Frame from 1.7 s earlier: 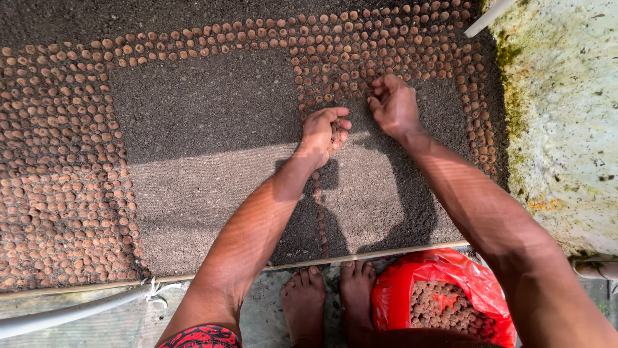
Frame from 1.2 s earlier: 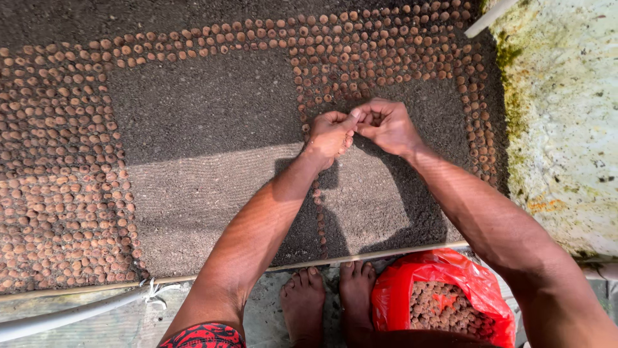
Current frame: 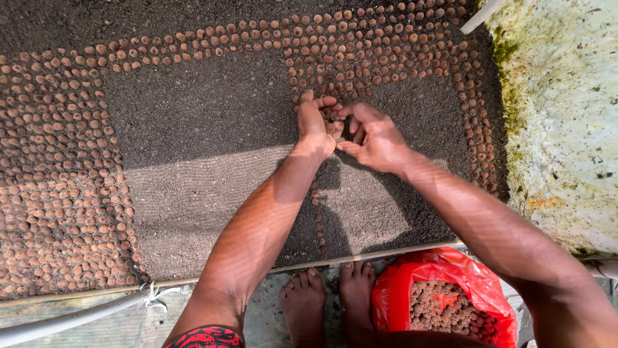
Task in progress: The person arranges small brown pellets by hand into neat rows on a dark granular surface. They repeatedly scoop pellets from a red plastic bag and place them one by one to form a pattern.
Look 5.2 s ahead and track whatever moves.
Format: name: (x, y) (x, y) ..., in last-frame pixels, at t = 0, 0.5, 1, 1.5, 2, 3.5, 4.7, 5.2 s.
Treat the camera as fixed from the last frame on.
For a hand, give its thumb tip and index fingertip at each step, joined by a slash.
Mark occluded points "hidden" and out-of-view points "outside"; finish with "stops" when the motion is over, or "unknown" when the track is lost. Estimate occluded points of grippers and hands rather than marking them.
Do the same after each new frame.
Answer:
handful of brown pellets: (333, 123) (340, 128) (345, 127) (343, 129) (352, 135) (354, 134) (359, 131) (362, 131)
left hand: (309, 95)/(330, 102) (334, 104)/(346, 108) (345, 111)/(353, 115) (339, 110)/(352, 110) (364, 112)/(361, 112) (369, 113)/(364, 119) (364, 115)/(369, 113) (377, 117)/(374, 115)
right hand: (342, 145)/(346, 119) (349, 131)/(344, 125) (384, 90)/(380, 83) (400, 94)/(390, 82) (399, 87)/(391, 85) (395, 108)/(389, 103) (425, 87)/(421, 86) (421, 94)/(416, 80)

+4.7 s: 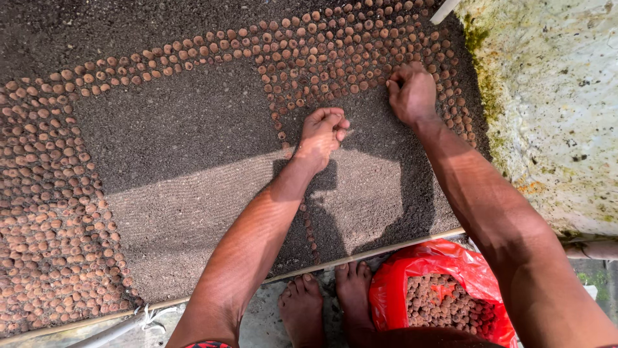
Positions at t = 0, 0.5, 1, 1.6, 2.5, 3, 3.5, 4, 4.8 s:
handful of brown pellets: (336, 132) (338, 132) (344, 132) (346, 138) (345, 135) (347, 132) (347, 135) (353, 136) (326, 145)
left hand: (338, 116)/(343, 113) (350, 116)/(348, 115) (346, 116)/(354, 112) (359, 112)/(358, 124) (354, 116)/(349, 118) (353, 109)/(354, 119) (356, 116)/(351, 118) (364, 114)/(362, 129) (318, 121)/(338, 131)
right hand: (395, 81)/(392, 81) (391, 89)/(385, 76) (381, 109)/(376, 102) (384, 106)/(378, 99) (414, 75)/(407, 75) (372, 114)/(367, 111) (419, 78)/(415, 76) (369, 125)/(366, 120) (380, 106)/(369, 104)

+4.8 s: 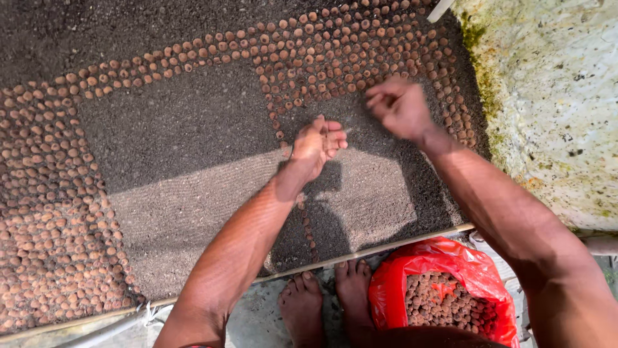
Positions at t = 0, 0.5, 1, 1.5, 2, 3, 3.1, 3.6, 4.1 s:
handful of brown pellets: (327, 141) (285, 155) (260, 156) (267, 146) (261, 146) hidden hidden hidden hidden
left hand: (319, 118)/(339, 128) (282, 137)/(291, 136) (256, 141)/(261, 133) (277, 135)/(272, 135) (262, 126)/(265, 133) (270, 137)/(271, 126) (266, 131)/(270, 123) (278, 139)/(278, 126) (288, 128)/(285, 134)
right hand: (381, 102)/(370, 100) (293, 151)/(295, 146) (284, 121)/(285, 114) (280, 147)/(278, 140) (288, 116)/(287, 115) (296, 113)/(294, 109) (299, 118)/(292, 112) (301, 128)/(301, 128) (305, 111)/(303, 107)

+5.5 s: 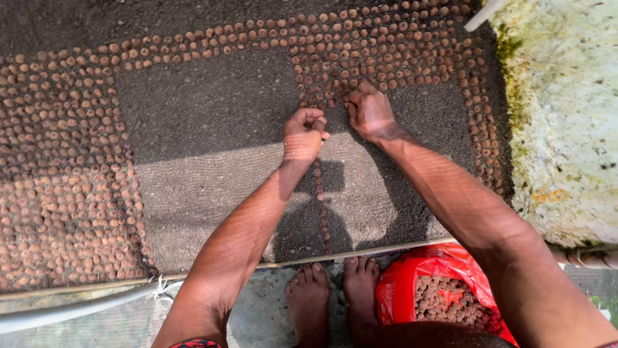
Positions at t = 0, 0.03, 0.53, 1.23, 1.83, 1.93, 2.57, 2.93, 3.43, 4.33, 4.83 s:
handful of brown pellets: hidden hidden hidden hidden hidden (483, 328) (441, 167) (361, 175) (347, 173) (326, 170) (326, 164)
small brown pellet: hidden hidden hidden hidden hidden hidden hidden hidden hidden (362, 138) (352, 131)
left hand: (321, 122)/(321, 116) (323, 122)/(323, 116) (464, 215)/(460, 210) (444, 346)/(486, 314) (453, 343)/(484, 309) (471, 343)/(504, 300) (417, 147)/(440, 149) (349, 145)/(378, 137) (328, 155)/(346, 150) (320, 147)/(333, 157) (320, 142)/(332, 152)
right hand: (353, 100)/(347, 98) (353, 100)/(347, 98) (496, 189)/(495, 184) outside/(498, 327) (472, 331)/(481, 323) (472, 330)/(471, 323) (438, 174)/(441, 163) (350, 181)/(358, 171) (332, 171)/(337, 166) (377, 130)/(369, 128) (355, 141)/(360, 132)

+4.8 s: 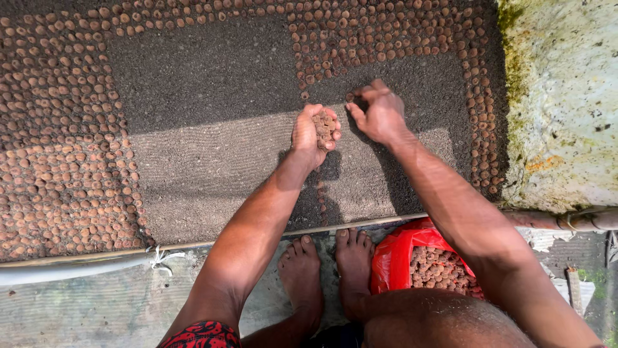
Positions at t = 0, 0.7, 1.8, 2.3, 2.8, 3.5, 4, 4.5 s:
handful of brown pellets: (324, 129) (332, 123) (334, 115) (339, 115) (346, 113) (356, 111) (359, 108) (364, 107)
small brown pellet: (351, 98) (354, 76) hidden hidden hidden hidden hidden hidden
left hand: (319, 106)/(331, 116) (328, 95)/(340, 108) (329, 91)/(341, 99) (333, 92)/(348, 100) (341, 92)/(353, 97) (356, 79)/(365, 97) (362, 80)/(371, 94) (364, 82)/(372, 94)
right hand: (353, 108)/(359, 100) (354, 81)/(353, 69) (373, 83)/(373, 87) (366, 73)/(364, 73) (358, 104)/(358, 100) (375, 78)/(371, 72) (388, 75)/(389, 72) (377, 94)/(377, 88)

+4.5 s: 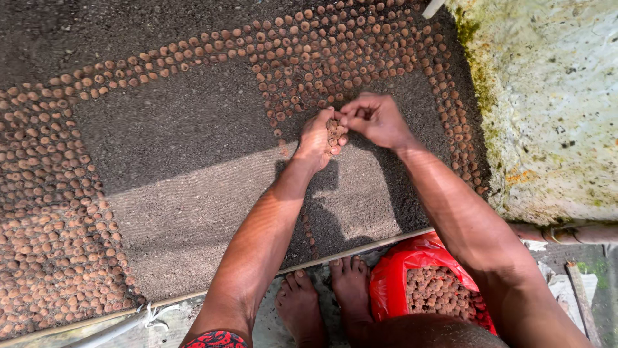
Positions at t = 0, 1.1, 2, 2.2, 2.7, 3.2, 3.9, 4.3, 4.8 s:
handful of brown pellets: (335, 132) (344, 131) (346, 128) (351, 131) (350, 130) (355, 130) (353, 128) (357, 134) (358, 134)
left hand: (331, 108)/(341, 119) (341, 111)/(347, 115) (345, 109)/(351, 112) (350, 114)/(355, 115) (350, 112)/(353, 114) (353, 111)/(355, 115) (350, 107)/(363, 111) (361, 103)/(365, 116) (361, 114)/(366, 114)
right hand: (346, 118)/(344, 113) (351, 128)/(350, 126) (363, 110)/(361, 107) (361, 116)/(358, 114) (379, 83)/(377, 82) (369, 122)/(366, 119) (386, 84)/(385, 80) (367, 114)/(364, 112) (403, 88)/(402, 85)

